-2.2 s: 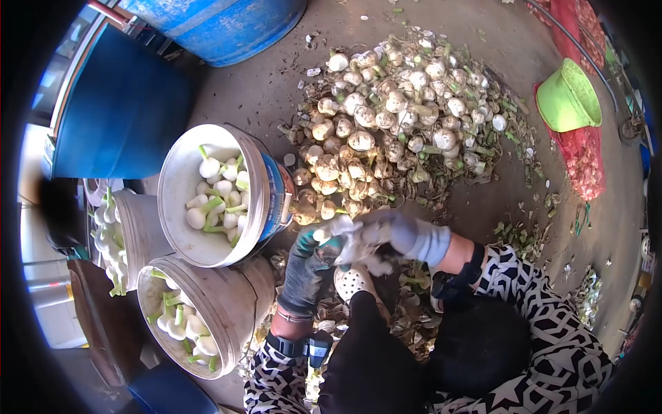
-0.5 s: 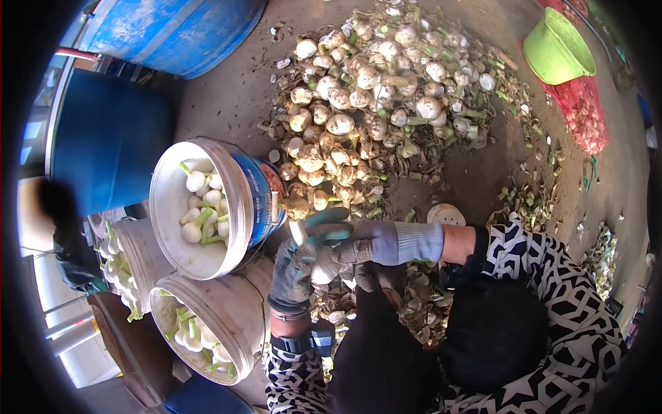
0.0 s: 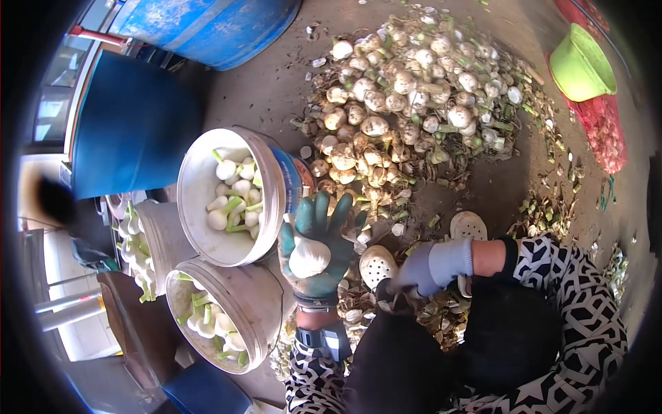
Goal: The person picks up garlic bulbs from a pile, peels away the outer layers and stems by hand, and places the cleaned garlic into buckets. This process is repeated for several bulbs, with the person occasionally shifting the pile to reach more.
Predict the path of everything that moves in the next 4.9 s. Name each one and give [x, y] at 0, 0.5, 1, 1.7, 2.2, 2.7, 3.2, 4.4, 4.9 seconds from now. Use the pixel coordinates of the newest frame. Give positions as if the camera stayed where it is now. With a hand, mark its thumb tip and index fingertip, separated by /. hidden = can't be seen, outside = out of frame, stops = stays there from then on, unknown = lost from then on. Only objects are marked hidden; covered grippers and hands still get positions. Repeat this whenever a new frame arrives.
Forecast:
garlic bulb with pale stem: [309, 258] [338, 219] [302, 250] [219, 188] stops
large garlic bulb with green stem: hidden hidden hidden [359, 196] [366, 210] [380, 213] [379, 207] hidden hidden
left hand: [283, 227]/[305, 199] [297, 222]/[326, 203] [261, 252]/[274, 225] [377, 210]/[354, 182] [350, 217]/[365, 195] [372, 220]/[368, 200] [391, 230]/[370, 182] [445, 266]/[430, 225] [579, 358]/[581, 323]
right hand: [408, 294]/[407, 289] [363, 254]/[376, 238] [398, 204]/[382, 188] [388, 197]/[384, 175] [388, 191]/[384, 192] [406, 197]/[390, 201] [387, 221]/[380, 195] [391, 268]/[382, 264] outside/[483, 412]

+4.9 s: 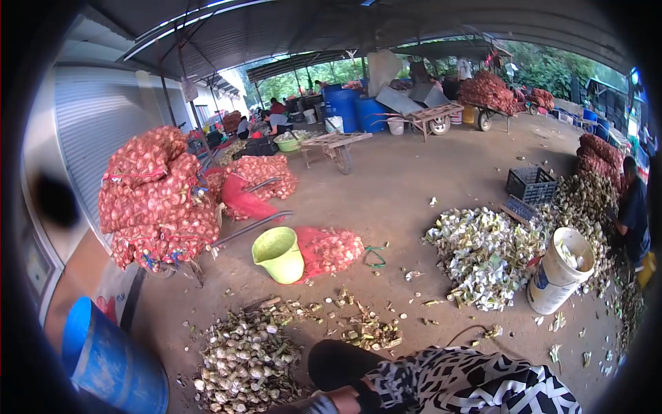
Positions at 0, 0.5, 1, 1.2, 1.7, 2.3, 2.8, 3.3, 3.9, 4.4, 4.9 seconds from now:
left hand: [300, 381]/[298, 375] outside/[273, 402] outside outside outside outside outside outside outside unknown
right hand: outside outside outside outside outside outside outside [324, 405]/[320, 410] [288, 409]/[282, 410] outside outside

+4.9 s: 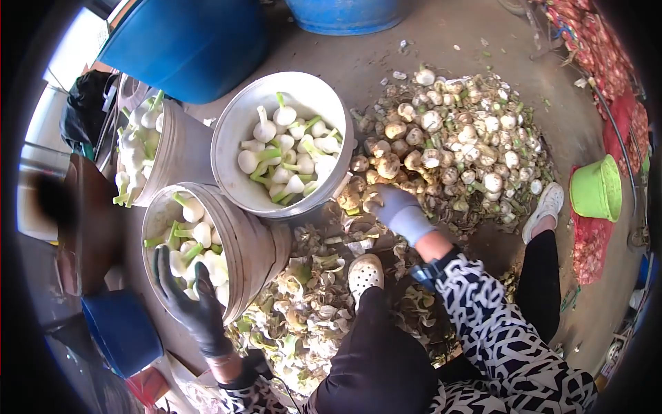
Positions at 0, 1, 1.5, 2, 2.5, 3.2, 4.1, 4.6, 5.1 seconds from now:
garlic bulb with green stem: hidden [355, 253] [362, 265] [346, 263] [348, 274] [348, 270] [340, 279] [331, 259] [339, 243]
left hand: [200, 266]/[169, 251] [361, 269]/[343, 237] [354, 258]/[353, 237] [334, 253]/[348, 249] [354, 264]/[360, 254] [333, 254]/[360, 246] [318, 252]/[351, 249] [318, 244]/[337, 223] [341, 244]/[340, 227]
right hand: [372, 207]/[379, 189] [373, 249]/[375, 244] [379, 264]/[364, 261] [406, 301]/[416, 289] [367, 276]/[373, 280] [361, 287]/[378, 282] [379, 285]/[381, 288] [365, 284]/[365, 261] [358, 285]/[380, 265]

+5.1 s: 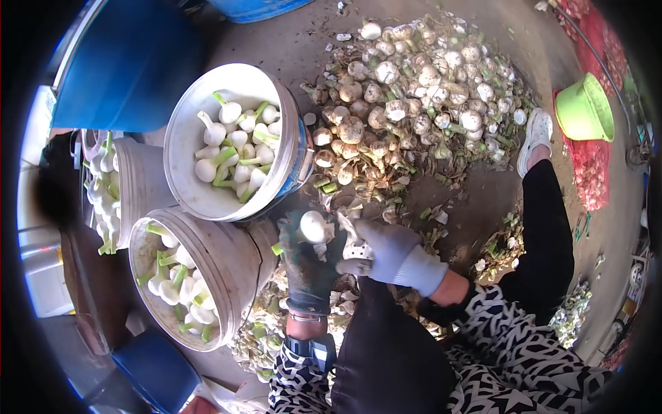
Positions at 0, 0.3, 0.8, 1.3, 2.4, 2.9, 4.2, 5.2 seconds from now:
garlic bulb with green stem: [313, 227] [326, 228] [333, 232] [168, 309] [202, 312] stops
garlic bulb with long pale stem: hidden hidden hidden hidden [338, 219] [342, 242] [319, 235] [326, 252]
left hand: [309, 229]/[307, 211] [294, 232]/[313, 221] [338, 250]/[317, 228] [172, 320]/[141, 311] [323, 234]/[330, 195] [329, 240]/[331, 218] [305, 223]/[318, 210] [302, 252]/[309, 228]
right hand: [342, 269]/[362, 241] [353, 215]/[358, 211] [354, 212]/[360, 205] [392, 194]/[387, 172] [358, 209]/[364, 215] [353, 232]/[340, 239] [366, 266]/[366, 245] [351, 245]/[358, 238]

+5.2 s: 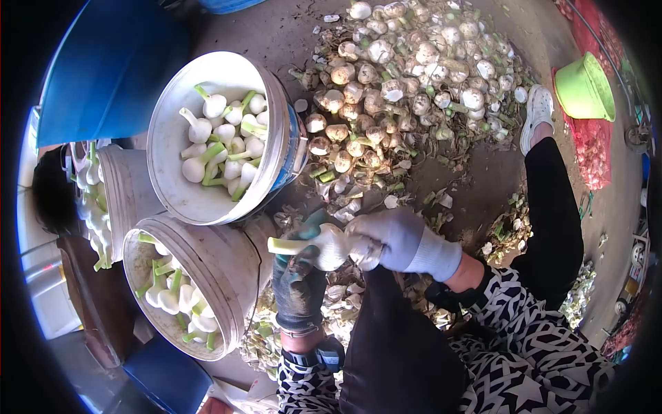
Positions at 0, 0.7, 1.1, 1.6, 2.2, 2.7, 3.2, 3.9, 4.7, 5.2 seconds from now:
garlic bulb with long pale stem: [328, 248] [332, 270] [314, 276] [178, 334] [176, 324] stops
small garlic bulb with thin stem: hidden hidden hidden hidden [354, 202] [339, 222] [337, 241] [344, 233] [303, 217] [324, 216]
left hand: [301, 255]/[308, 226] [303, 268]/[317, 257] [271, 267]/[296, 270] [163, 342]/[142, 330] [370, 226]/[340, 187] [329, 238]/[335, 201] [327, 232]/[335, 210] [326, 225]/[339, 205] [270, 215]/[292, 188] [296, 213]/[313, 195]
right hand: [355, 242]/[362, 233] [360, 270]/[356, 258] [392, 256]/[392, 251] [386, 185]/[387, 164] [372, 198]/[366, 184] [362, 216]/[360, 210] [354, 225]/[343, 237] [363, 253]/[370, 233] [426, 255]/[422, 232] [374, 215]/[384, 204]

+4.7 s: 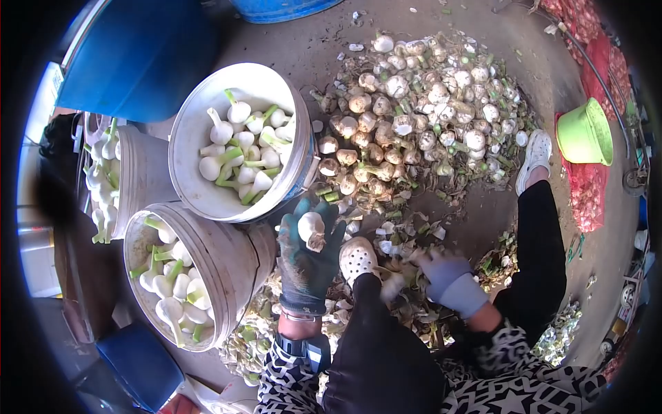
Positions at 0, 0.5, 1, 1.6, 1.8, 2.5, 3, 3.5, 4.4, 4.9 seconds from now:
small garlic bulb with thin stem: [311, 227] [329, 229] [340, 256] hidden hidden hidden hidden hidden hidden hidden
garlic bulb with green stem: hidden hidden hidden [363, 201] [367, 215] [353, 234] [323, 243] [261, 272] hidden hidden
garlic bulb with dirty skin: hidden hidden hidden hidden hidden hidden hidden hidden [365, 230] [351, 233]
left hand: [282, 220]/[305, 200] [304, 223]/[321, 210] [321, 246]/[328, 234] [366, 231]/[336, 189] [379, 235]/[354, 195] [332, 217]/[326, 197] [295, 225]/[320, 219] [257, 272]/[232, 258] [365, 249]/[353, 207] [337, 230]/[349, 205]
right hand: [415, 277]/[414, 255] [374, 234]/[384, 226] [379, 230]/[385, 221] [377, 185]/[376, 187] [378, 200]/[374, 198] [370, 225]/[364, 234] [440, 251]/[425, 252] [431, 273]/[432, 259] [374, 222]/[371, 221] [375, 236]/[367, 232]

